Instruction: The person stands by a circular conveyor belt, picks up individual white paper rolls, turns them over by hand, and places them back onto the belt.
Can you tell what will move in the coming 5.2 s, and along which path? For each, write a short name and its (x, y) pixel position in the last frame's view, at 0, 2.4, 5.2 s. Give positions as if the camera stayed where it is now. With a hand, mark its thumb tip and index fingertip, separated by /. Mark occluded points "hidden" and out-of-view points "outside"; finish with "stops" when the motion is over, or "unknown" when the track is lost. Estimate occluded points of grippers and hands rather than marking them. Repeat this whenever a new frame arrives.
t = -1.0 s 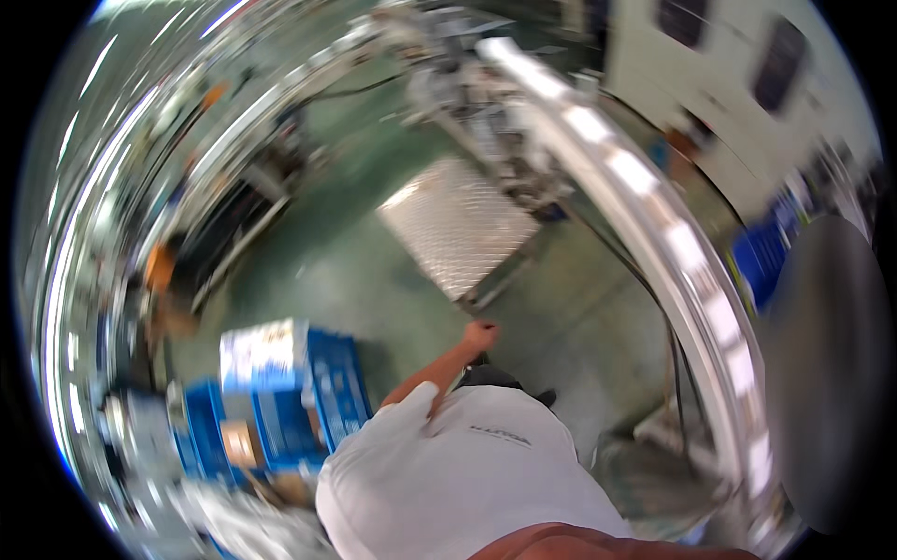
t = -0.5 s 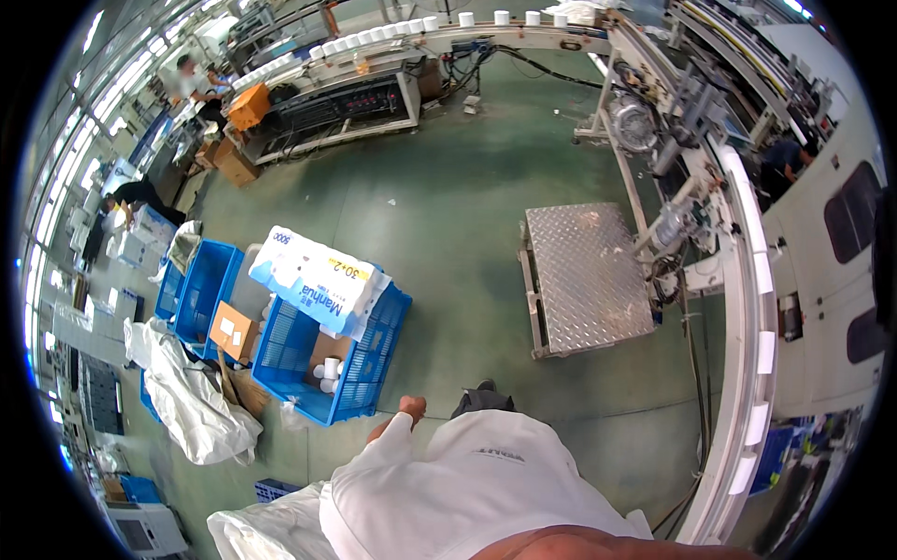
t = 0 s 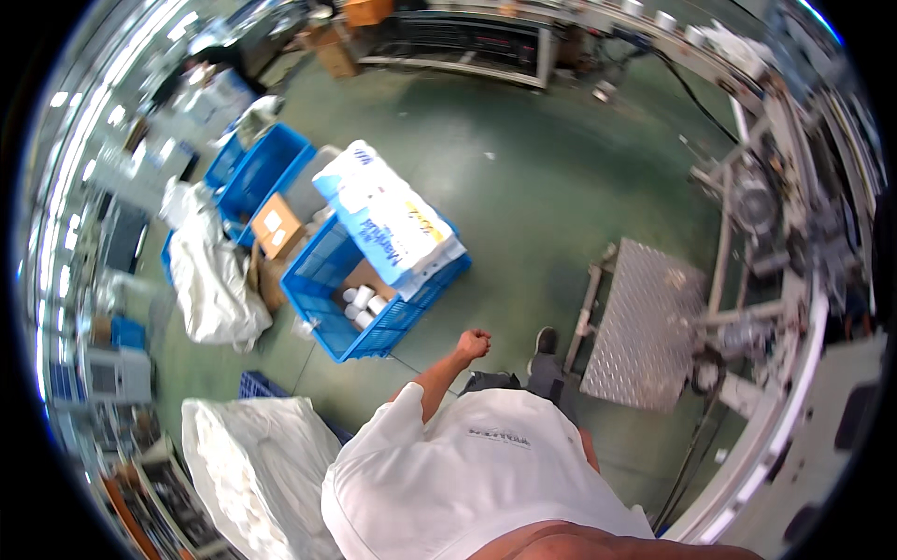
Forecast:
left hand: (486, 341)/(490, 337) (190, 397)/(193, 397) (153, 180)/(154, 180)
right hand: (571, 429)/(567, 428) (227, 322)/(227, 321) (185, 167)/(186, 169)

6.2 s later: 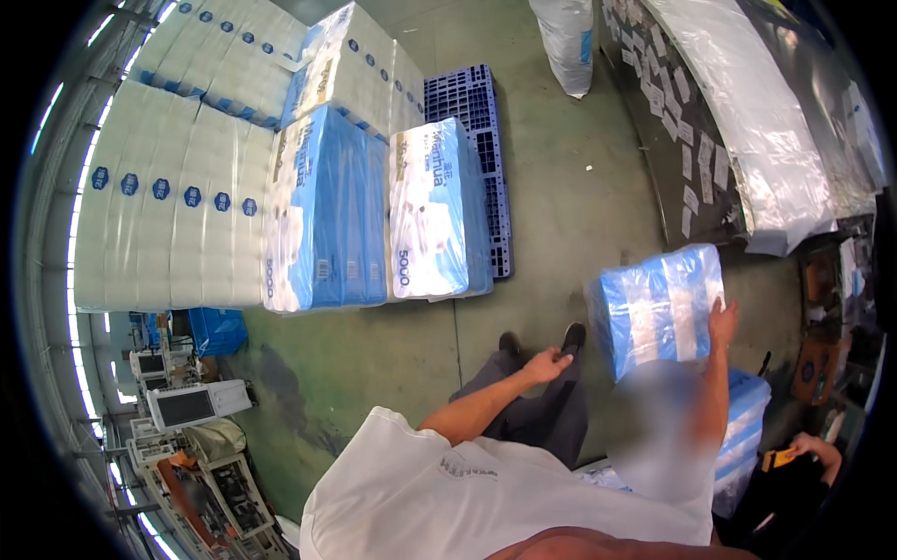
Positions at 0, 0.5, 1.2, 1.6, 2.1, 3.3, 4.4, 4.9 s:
white label backing paper strip: hidden hidden hidden (293, 68) (330, 46) (379, 63) (440, 72) (382, 143)
left hand: (571, 355)/(558, 349) (499, 314)/(493, 317) (431, 254)/(440, 257) (552, 202)/(556, 197) (397, 93)/(400, 106) (388, 63)/(386, 67) (435, 77)/(440, 81) (394, 139)/(394, 143)
right hand: (717, 299)/(731, 299) (713, 268)/(726, 266) (385, 47)/(385, 37) (312, 67)/(308, 55) (322, 41)/(320, 49) (389, 49)/(377, 52) (429, 62)/(429, 68) (391, 126)/(392, 125)

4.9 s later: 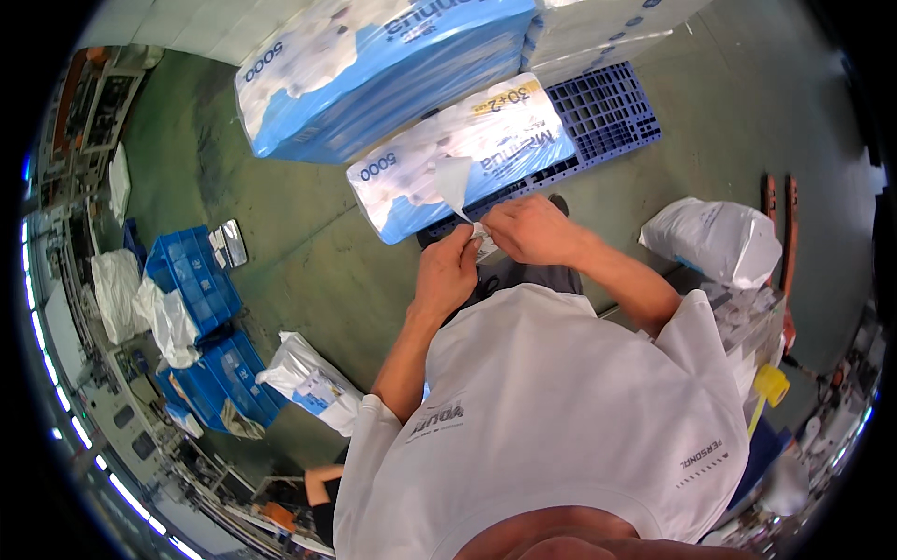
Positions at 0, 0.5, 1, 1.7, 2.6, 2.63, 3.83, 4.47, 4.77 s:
white label backing paper strip: (468, 221) (374, 251) (314, 317) hidden (268, 256) (265, 254) (184, 114) (175, 115) (168, 129)
white barcode sticker: hidden hidden (474, 272) (446, 212) hidden hidden hidden hidden hidden
left hand: (477, 243)/(471, 243) (372, 263)/(380, 250) (293, 342)/(287, 343) (278, 375)/(272, 370) (259, 258)/(262, 255) (257, 254)/(261, 251) (188, 101)/(197, 105) (181, 105)/(185, 113) (172, 121)/(176, 128)
right hand: (496, 231)/(498, 228) (395, 245)/(397, 247) (486, 258)/(486, 262) (457, 204)/(442, 213) (303, 246)/(302, 251) (284, 246)/(283, 249) (179, 118)/(180, 113) (169, 122)/(172, 117) (161, 135)/(164, 131)

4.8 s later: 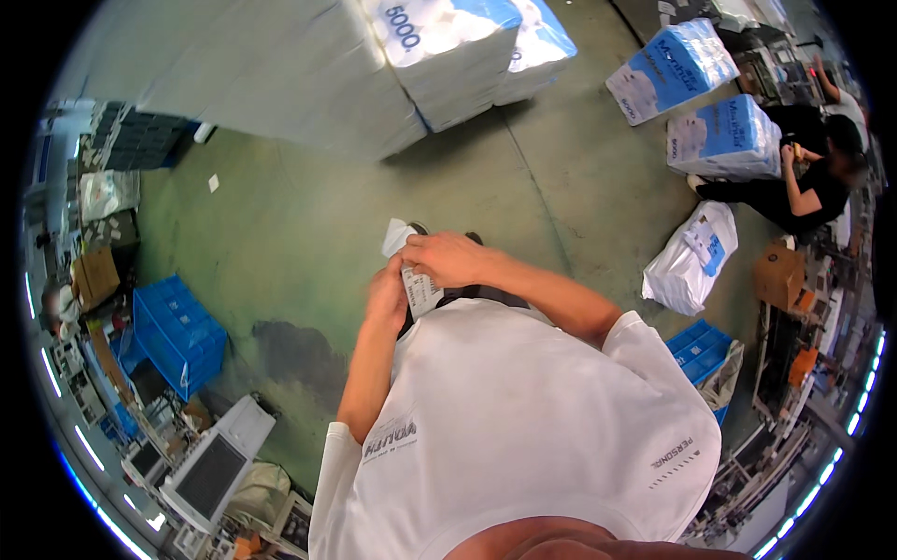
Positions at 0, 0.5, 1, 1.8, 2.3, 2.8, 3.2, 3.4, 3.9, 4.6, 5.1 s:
white label backing paper strip: (411, 266) (362, 304) (252, 318) (149, 196) (144, 88) (179, 6) outside outside outside outside outside
left hand: (398, 257)/(413, 256) (349, 285)/(365, 282) (253, 305)/(262, 308) (154, 184)/(160, 184) (155, 78)/(160, 82) (190, 7)/(193, 10) outside outside outside outside outside
right hand: (419, 274)/(413, 265) (360, 300)/(355, 293) (248, 322)/(245, 317) (149, 184)/(147, 183) (139, 83)/(139, 81) (169, 0)/outside outside outside outside outside outside

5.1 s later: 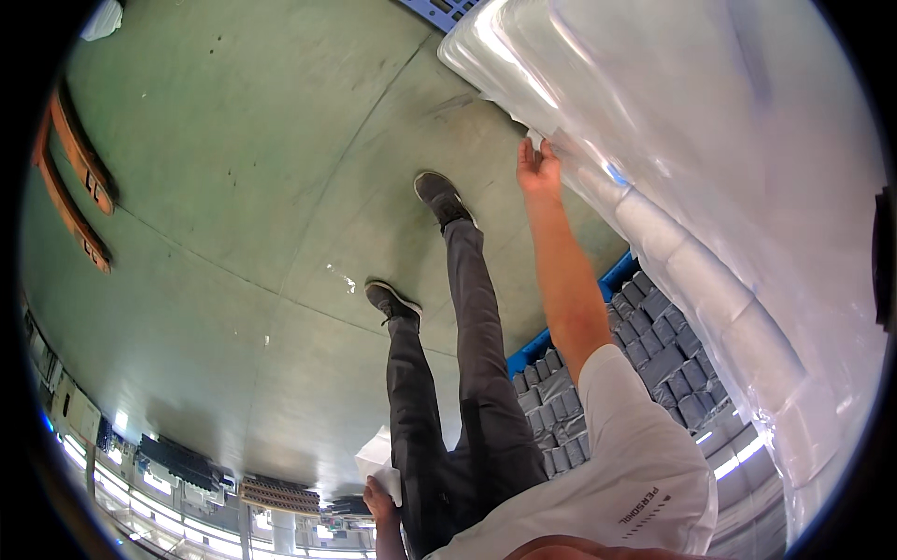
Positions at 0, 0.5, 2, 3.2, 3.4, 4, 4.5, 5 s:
right hand: (539, 145)/(541, 142) (523, 127)/(527, 115) unknown

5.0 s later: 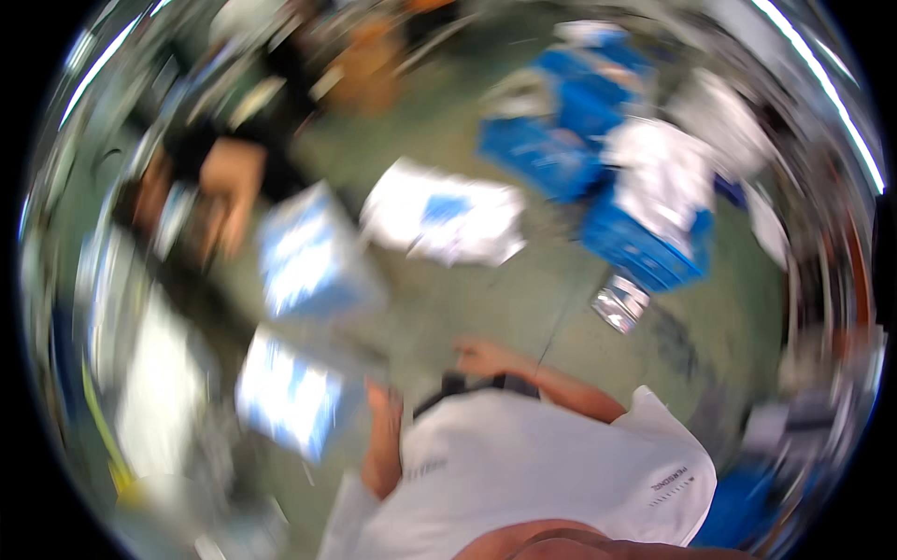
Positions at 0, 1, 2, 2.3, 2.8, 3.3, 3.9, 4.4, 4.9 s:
blue and white wrapped toilet paper bundle: (299, 392) (365, 406) (355, 438) (280, 533) outside outside hidden outside hidden
white label backing paper strip: hidden hidden hidden hidden hidden hidden hidden (307, 488) (273, 409)
left hand: (368, 372)/(384, 368) (432, 451)/(440, 454) (396, 535)/(406, 522) outside outside outside outside (317, 499)/(314, 494) (281, 402)/(284, 403)
right hand: (459, 361)/(454, 340) (295, 385)/(299, 379) (269, 337)/(283, 330) (191, 417)/(201, 406) outside unknown

